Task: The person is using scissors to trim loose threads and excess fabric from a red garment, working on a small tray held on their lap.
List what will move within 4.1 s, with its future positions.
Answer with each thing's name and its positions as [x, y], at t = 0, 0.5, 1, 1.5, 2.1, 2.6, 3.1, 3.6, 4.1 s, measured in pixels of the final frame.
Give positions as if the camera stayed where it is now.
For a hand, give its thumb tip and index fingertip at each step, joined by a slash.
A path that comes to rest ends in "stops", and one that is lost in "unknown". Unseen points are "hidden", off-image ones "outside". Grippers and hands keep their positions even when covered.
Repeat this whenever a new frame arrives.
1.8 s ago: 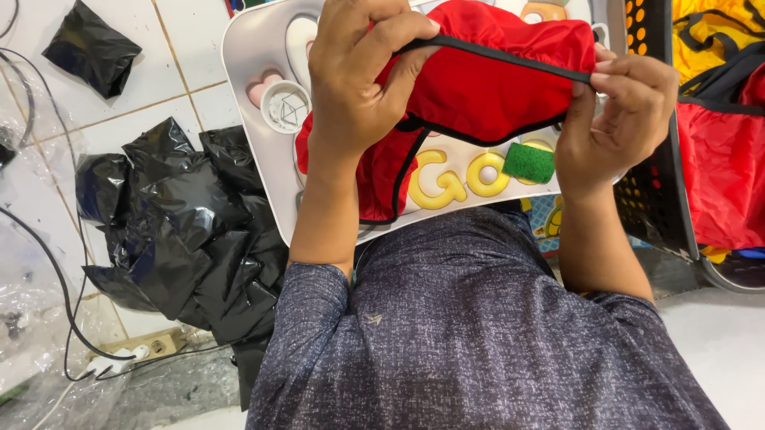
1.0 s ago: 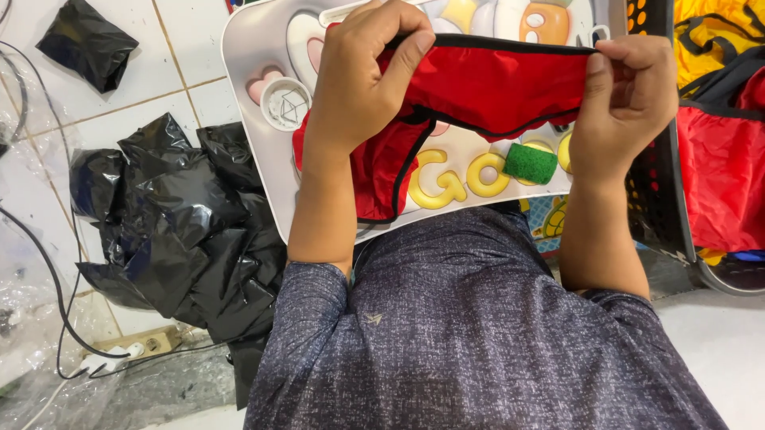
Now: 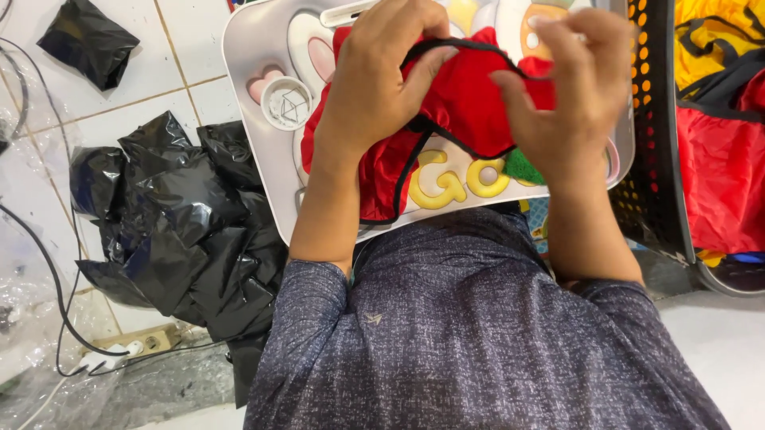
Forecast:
red garment with black trim: [442, 102] [456, 84] [450, 79] [429, 108] [419, 107] [423, 85] [416, 76] [411, 76] [412, 90]
left hand: [452, 49]/[442, 38] [424, 57]/[419, 5] [430, 57]/[417, 37] [459, 96]/[446, 8] [426, 65]/[425, 34] [395, 50]/[373, 64] [379, 24]/[351, 48] [378, 23]/[360, 41] [444, 43]/[448, 49]
right hand: [502, 65]/[538, 23] [576, 18]/[580, 20] outside [462, 59]/[457, 51] [442, 61]/[464, 17] [505, 44]/[507, 53] [517, 44]/[516, 33] [500, 53]/[510, 53] [458, 80]/[480, 55]

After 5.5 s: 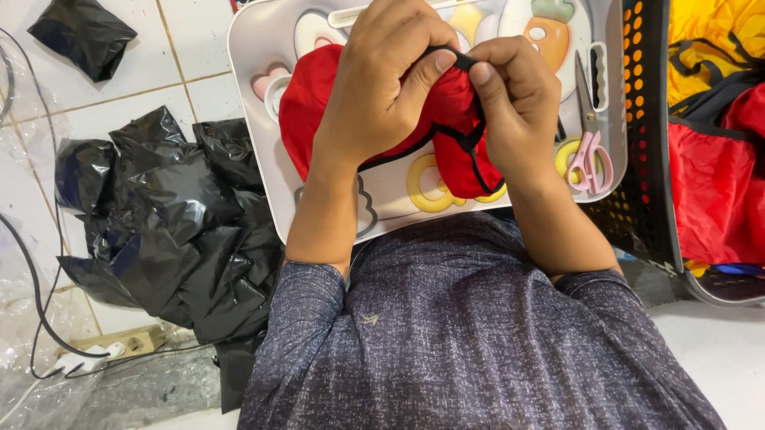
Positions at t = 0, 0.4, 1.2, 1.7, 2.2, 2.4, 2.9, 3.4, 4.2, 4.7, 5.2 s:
red garment with black trim: [418, 113] [420, 108] [416, 99] [419, 90] [418, 77] [427, 73] [389, 72] [374, 73] [386, 74] [389, 71] [394, 76]
left hand: [458, 57]/[451, 56] [446, 51]/[440, 55] [423, 47]/[426, 42] [388, 40]/[378, 60] [367, 36]/[361, 48] [432, 83]/[400, 20] [479, 55]/[471, 36] [457, 54]/[454, 24] [431, 45]/[415, 22] [420, 39]/[395, 3] [383, 24]/[360, 0]
right hand: [476, 67]/[470, 63] [462, 86]/[468, 62] [477, 64]/[494, 70] [501, 64]/[516, 71] [522, 55]/[531, 33] [506, 45]/[517, 30] [486, 50]/[514, 35] [495, 53]/[485, 50] [452, 86]/[463, 84] [453, 82]/[465, 62] [471, 72]/[488, 63]

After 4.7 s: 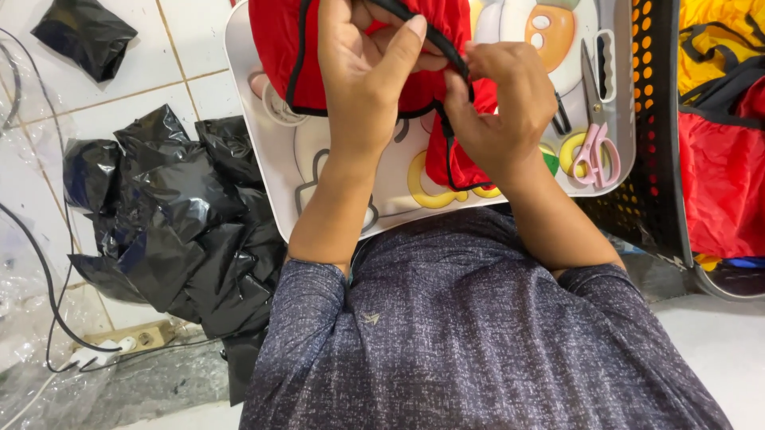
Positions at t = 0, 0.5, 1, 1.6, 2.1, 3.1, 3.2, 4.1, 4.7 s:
red garment with black trim: [388, 62] [394, 67] [403, 66] [400, 93] [416, 103] [433, 97] [427, 98] [420, 92] [419, 93]
pink-handled scissors: [595, 122] [595, 122] [595, 122] [595, 122] [595, 122] [595, 122] [595, 122] [589, 119] [584, 92]
left hand: [420, 28]/outside [380, 12]/outside [447, 58]/[434, 25] [470, 67]/[469, 57] [445, 53]/[441, 39] [450, 65]/[439, 54] [452, 58]/[435, 54] [445, 42]/[438, 27] [448, 60]/[430, 52]
right hand: [455, 72]/[468, 51] [474, 62]/[492, 53] [481, 47]/[499, 43] [462, 80]/[475, 66] [523, 81]/[532, 62] [581, 148]/[593, 146] [579, 149]/[598, 146] [577, 164]/[598, 156] [542, 131]/[577, 92]

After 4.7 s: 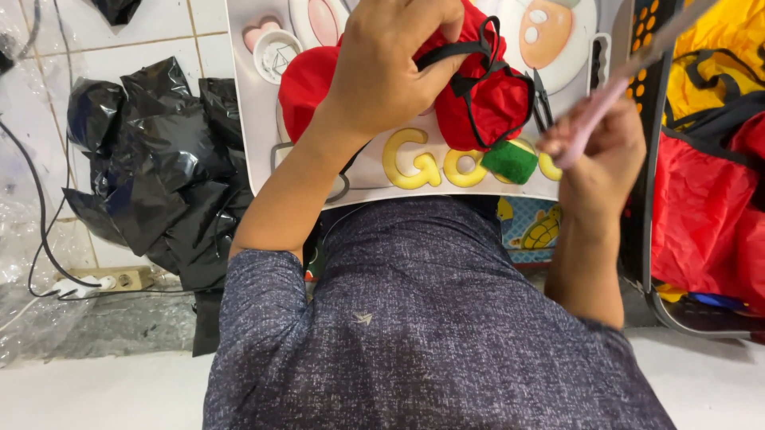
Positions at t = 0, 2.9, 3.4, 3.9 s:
red garment with black trim: [430, 78] hidden hidden [388, 77]
pink-handled scissors: [622, 81] [526, 16] [563, 94] [553, 123]
right hand: [543, 141]/[584, 107] [508, 39]/[537, 26] [567, 144]/[586, 130] [557, 165]/[574, 157]

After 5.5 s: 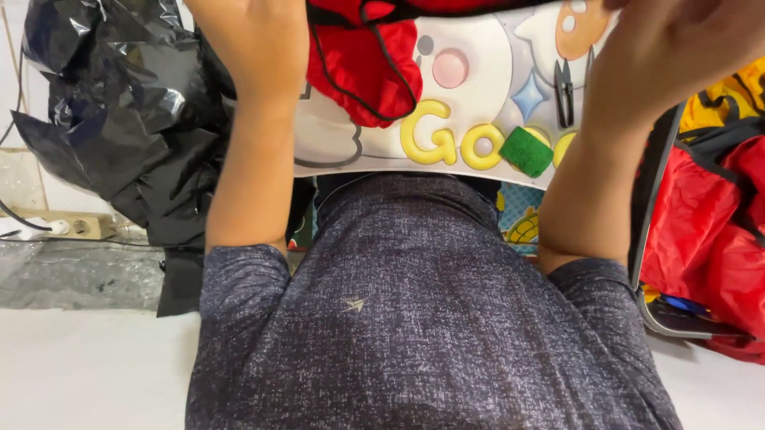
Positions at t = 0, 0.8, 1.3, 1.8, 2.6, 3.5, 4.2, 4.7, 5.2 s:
red garment with black trim: [373, 42] [436, 61] [410, 66] [388, 54] [404, 59] [383, 67] [391, 65] stops
left hand: outside/[271, 4] [365, 30]/outside [308, 28]/outside [333, 44]/outside [423, 89]/[407, 34] [454, 79]/[459, 63] [459, 78]/[458, 65] [461, 80]/[459, 68] [467, 74]/[468, 58]

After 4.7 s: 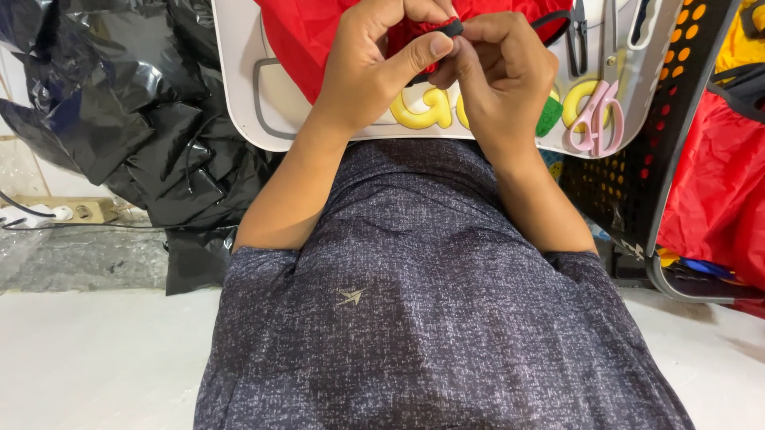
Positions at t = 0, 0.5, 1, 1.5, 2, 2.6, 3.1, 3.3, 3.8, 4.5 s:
red garment with black trim: [371, 30] [367, 30] [369, 29] [372, 28] [378, 26] [388, 28] [390, 28] [391, 28] [397, 28] [431, 30]
left hand: [449, 45]/[448, 29] [458, 34]/[458, 15] [463, 33]/[456, 16] [463, 24]/[453, 6] [467, 33]/[458, 20] [465, 22]/[465, 24] [465, 24]/[468, 0] [465, 22]/[467, 0] [456, 15]/outside [435, 3]/outside
right hand: [454, 37]/[462, 37] [468, 31]/[485, 10] [474, 31]/[475, 17] [508, 21]/[513, 9] [478, 25]/[490, 12] [471, 26]/[487, 16] [478, 23]/[487, 13] [490, 11]/[493, 8] [465, 25]/[479, 5] [617, 46]/[639, 43]

